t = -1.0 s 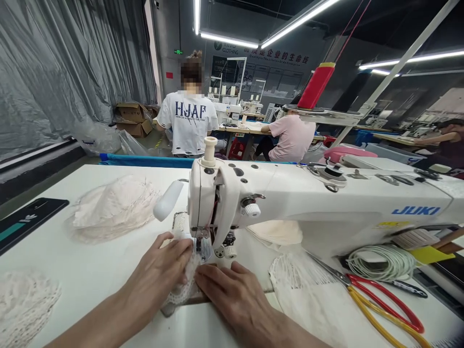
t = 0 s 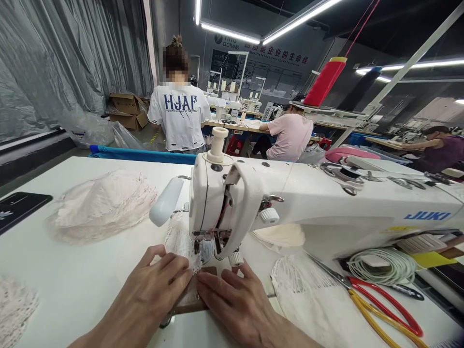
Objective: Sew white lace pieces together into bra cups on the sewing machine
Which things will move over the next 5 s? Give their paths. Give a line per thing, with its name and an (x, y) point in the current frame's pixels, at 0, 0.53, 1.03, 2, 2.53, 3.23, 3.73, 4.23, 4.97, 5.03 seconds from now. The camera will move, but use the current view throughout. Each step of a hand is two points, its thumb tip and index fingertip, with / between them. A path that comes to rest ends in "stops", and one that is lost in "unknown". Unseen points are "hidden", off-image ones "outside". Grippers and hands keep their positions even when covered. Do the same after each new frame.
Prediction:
white lace bra cup: (180, 246) (179, 246) (178, 242) (195, 284) (192, 287) (190, 291) (183, 272) (182, 261) stops
left hand: (183, 275)/(191, 286) (182, 280)/(196, 283) (195, 268)/(198, 250) (200, 292)/(200, 271) (187, 296)/(194, 266) (199, 312)/(197, 270) (193, 277)/(196, 256) (190, 285)/(196, 298) (184, 296)/(197, 289) (186, 296)/(197, 292)
right hand: (215, 288)/(200, 288) (215, 290)/(199, 288) (209, 291)/(196, 281) (199, 307)/(203, 268) (197, 338)/(203, 278) (202, 321)/(202, 272) (202, 314)/(200, 264) (199, 316)/(202, 276) (221, 278)/(213, 289) (220, 279)/(213, 290)

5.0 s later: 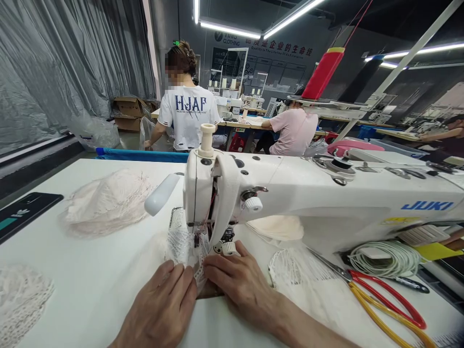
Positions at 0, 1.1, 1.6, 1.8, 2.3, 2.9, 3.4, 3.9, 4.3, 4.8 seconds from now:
white lace bra cup: (181, 253) (181, 247) (172, 244) (169, 239) (154, 312) hidden hidden hidden hidden hidden
left hand: (185, 284)/(196, 282) (199, 280)/(203, 270) (202, 282)/(200, 270) (189, 251)/(195, 257) (167, 306)/(151, 327) unknown
right hand: (217, 268)/(211, 280) (202, 298)/(201, 268) (201, 301)/(200, 269) (202, 293)/(201, 270) outside/(198, 295) unknown

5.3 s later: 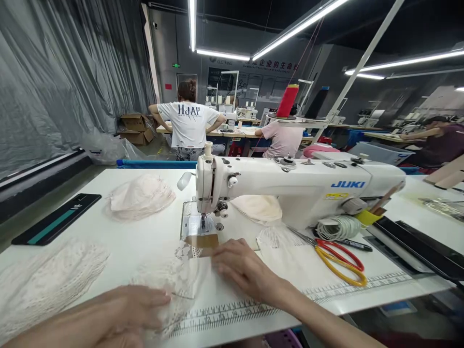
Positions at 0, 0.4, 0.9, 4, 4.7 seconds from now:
white lace bra cup: (170, 288) (169, 286) (169, 281) (179, 221) (179, 219)
left hand: (145, 315)/(148, 300) (183, 249)/(187, 247) (186, 244)/(188, 248) unknown
right hand: (218, 265)/(213, 267) (196, 258)/(202, 244) (203, 254)/(204, 255) (214, 242)/(207, 243) (214, 239)/(206, 240)

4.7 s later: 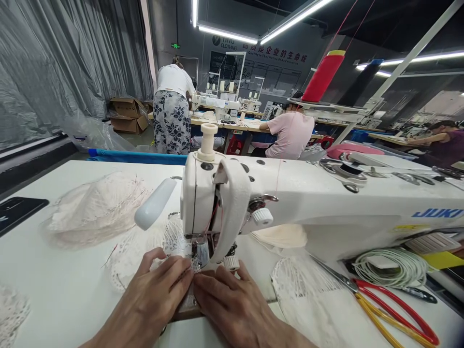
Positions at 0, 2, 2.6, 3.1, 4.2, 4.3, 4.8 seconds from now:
white lace bra cup: (152, 251) (366, 322) (327, 314) stops
white lace bra cup: (11, 315) hidden (198, 318) (198, 325) (190, 315) (192, 309) (191, 280)
right hand: (207, 292)/(194, 289) (417, 341)/(391, 333) outside/(237, 328) outside/(195, 326) (194, 338)/(198, 316) (201, 317)/(202, 302) (202, 292)/(201, 273)

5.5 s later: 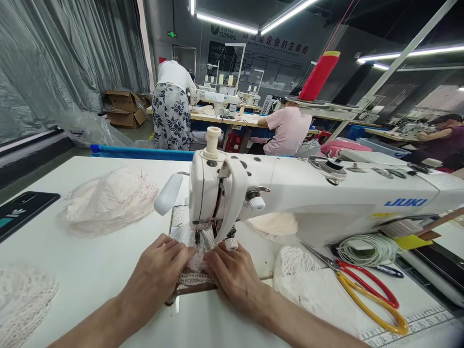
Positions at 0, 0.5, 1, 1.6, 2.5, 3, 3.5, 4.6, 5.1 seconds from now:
white lace bra cup: (193, 259) (196, 257) (194, 254) (190, 252) (188, 237) (185, 233) (178, 223) (170, 309) (168, 309)
left hand: (186, 254)/(198, 258) (184, 272)/(193, 277) (185, 271)/(193, 272) (196, 282)/(201, 272) (198, 263)/(198, 261) (193, 257)/(194, 261) (180, 235)/(185, 248) (180, 256)/(190, 258) (176, 257)/(172, 272)
right hand: (208, 259)/(209, 267) (212, 270)/(206, 278) (208, 275)/(199, 278) (197, 297)/(205, 278) (201, 281)/(206, 260) (203, 269)/(208, 262) (195, 275)/(204, 242) (210, 292)/(203, 293) (202, 279)/(197, 282)

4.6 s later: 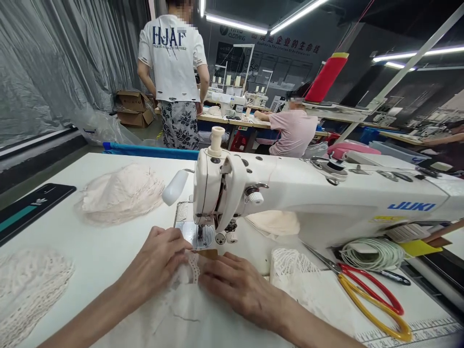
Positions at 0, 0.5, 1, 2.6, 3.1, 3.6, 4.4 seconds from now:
white lace bra cup: (174, 295) (171, 295) (187, 289) (183, 250) (171, 232) (170, 225) (165, 231)
left hand: (184, 248)/(193, 251) (180, 248)/(176, 262) (190, 250)/(192, 254) (194, 242)/(198, 243) unknown
right hand: (211, 281)/(204, 283) (204, 270)/(199, 273) (219, 264)/(215, 270) (200, 279)/(203, 260) (198, 280)/(201, 254) (199, 282)/(203, 259) (201, 288)/(210, 271)

